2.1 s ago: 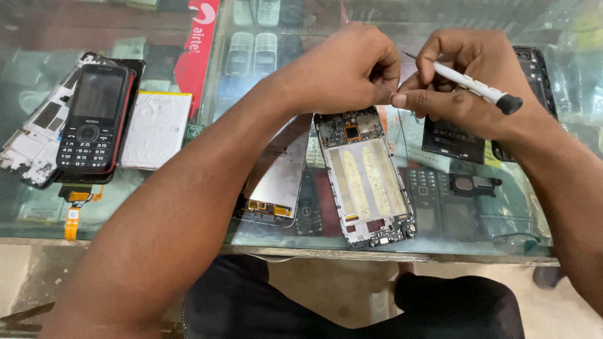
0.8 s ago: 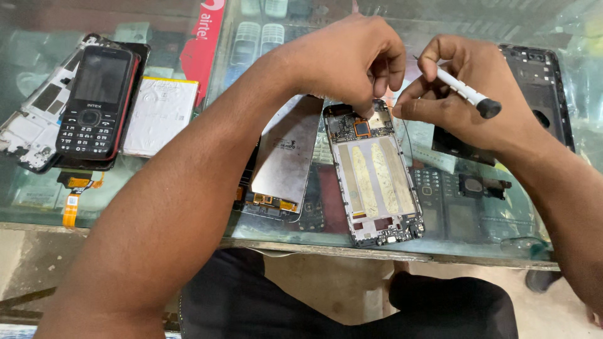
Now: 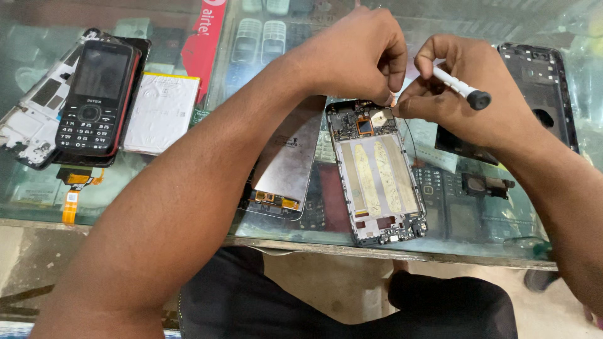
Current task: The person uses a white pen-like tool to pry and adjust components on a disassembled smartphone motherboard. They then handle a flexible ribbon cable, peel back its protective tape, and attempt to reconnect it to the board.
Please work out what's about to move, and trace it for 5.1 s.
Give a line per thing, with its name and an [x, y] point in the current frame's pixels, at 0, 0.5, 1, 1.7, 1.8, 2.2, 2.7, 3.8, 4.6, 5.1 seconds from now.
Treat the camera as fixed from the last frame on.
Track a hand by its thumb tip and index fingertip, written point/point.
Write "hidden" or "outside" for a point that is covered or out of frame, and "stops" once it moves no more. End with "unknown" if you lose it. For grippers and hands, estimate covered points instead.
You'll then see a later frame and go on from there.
white precision screwdriver with black cap: [454, 83] [455, 81] [466, 81] [467, 88] [468, 91] [458, 107] [458, 111] [458, 112] [460, 111] [506, 63]
left hand: [384, 98]/[385, 87] [384, 96]/[385, 87] [397, 102]/[391, 87] [409, 102]/[391, 78] [404, 97]/[395, 72] [380, 96]/[388, 76] [379, 95]/[382, 78] [383, 100]/[387, 83] [392, 106]/[388, 86] [385, 102]/[389, 86]
right hand: [401, 108]/[430, 85] [401, 108]/[431, 84] [415, 105]/[437, 84] [406, 112]/[440, 89] [410, 110]/[444, 96] [410, 111]/[444, 105] [407, 115]/[438, 108] [409, 118]/[433, 109] [407, 118]/[433, 112] [451, 82]/[436, 87]

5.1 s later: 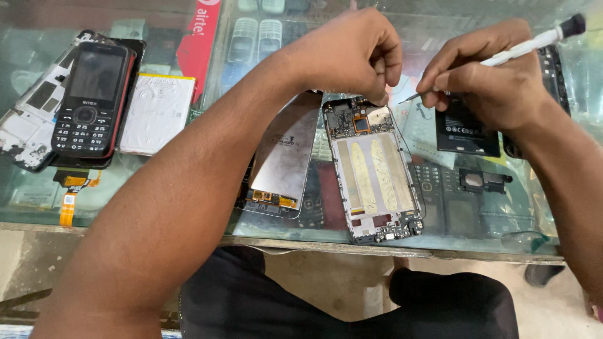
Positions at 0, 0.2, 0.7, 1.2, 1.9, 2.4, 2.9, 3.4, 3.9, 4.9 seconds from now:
white precision screwdriver with black cap: [497, 58] [477, 77] [471, 79] [470, 84] [471, 84] [471, 83] [472, 78] [471, 61] stops
right hand: [443, 79]/[429, 84] [422, 101]/[422, 91] [417, 101]/[419, 95] [417, 102]/[417, 96] [416, 103]/[416, 96] [416, 102]/[417, 96] [415, 93]/[418, 97] [415, 84]/[420, 97] stops

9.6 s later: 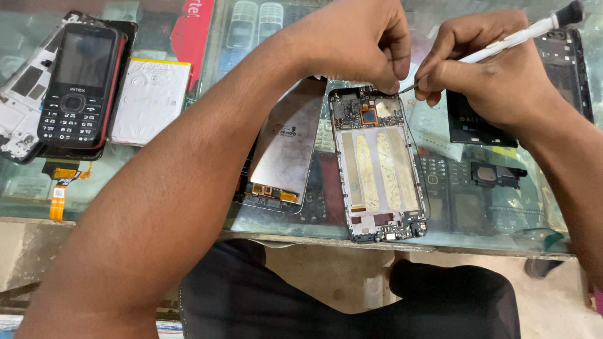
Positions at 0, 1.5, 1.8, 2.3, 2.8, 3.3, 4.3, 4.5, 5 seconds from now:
white precision screwdriver with black cap: [494, 49] [496, 50] [496, 51] [495, 53] [495, 51] [495, 48] [485, 34] [486, 34] [493, 43]
right hand: [428, 73]/[434, 84] [431, 74]/[435, 84] [430, 77]/[434, 84] [429, 77]/[433, 85] [429, 76]/[434, 87] [430, 73]/[433, 80] [422, 61]/[432, 74] [421, 56]/[433, 71] [424, 64]/[435, 83]

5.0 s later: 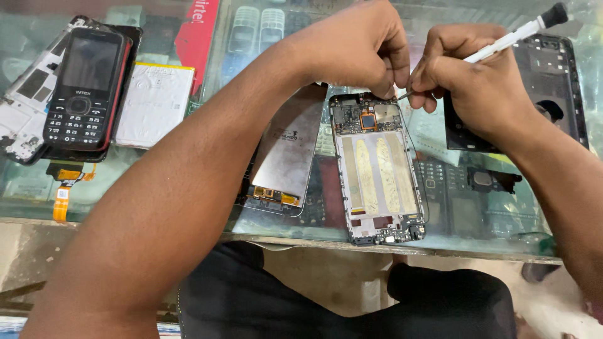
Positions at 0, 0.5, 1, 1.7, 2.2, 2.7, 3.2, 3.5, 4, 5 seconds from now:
right hand: [422, 71]/[432, 89] [425, 72]/[430, 84] [428, 71]/[430, 82] [422, 73]/[429, 85] [434, 64]/[440, 82] [429, 72]/[432, 83] stops

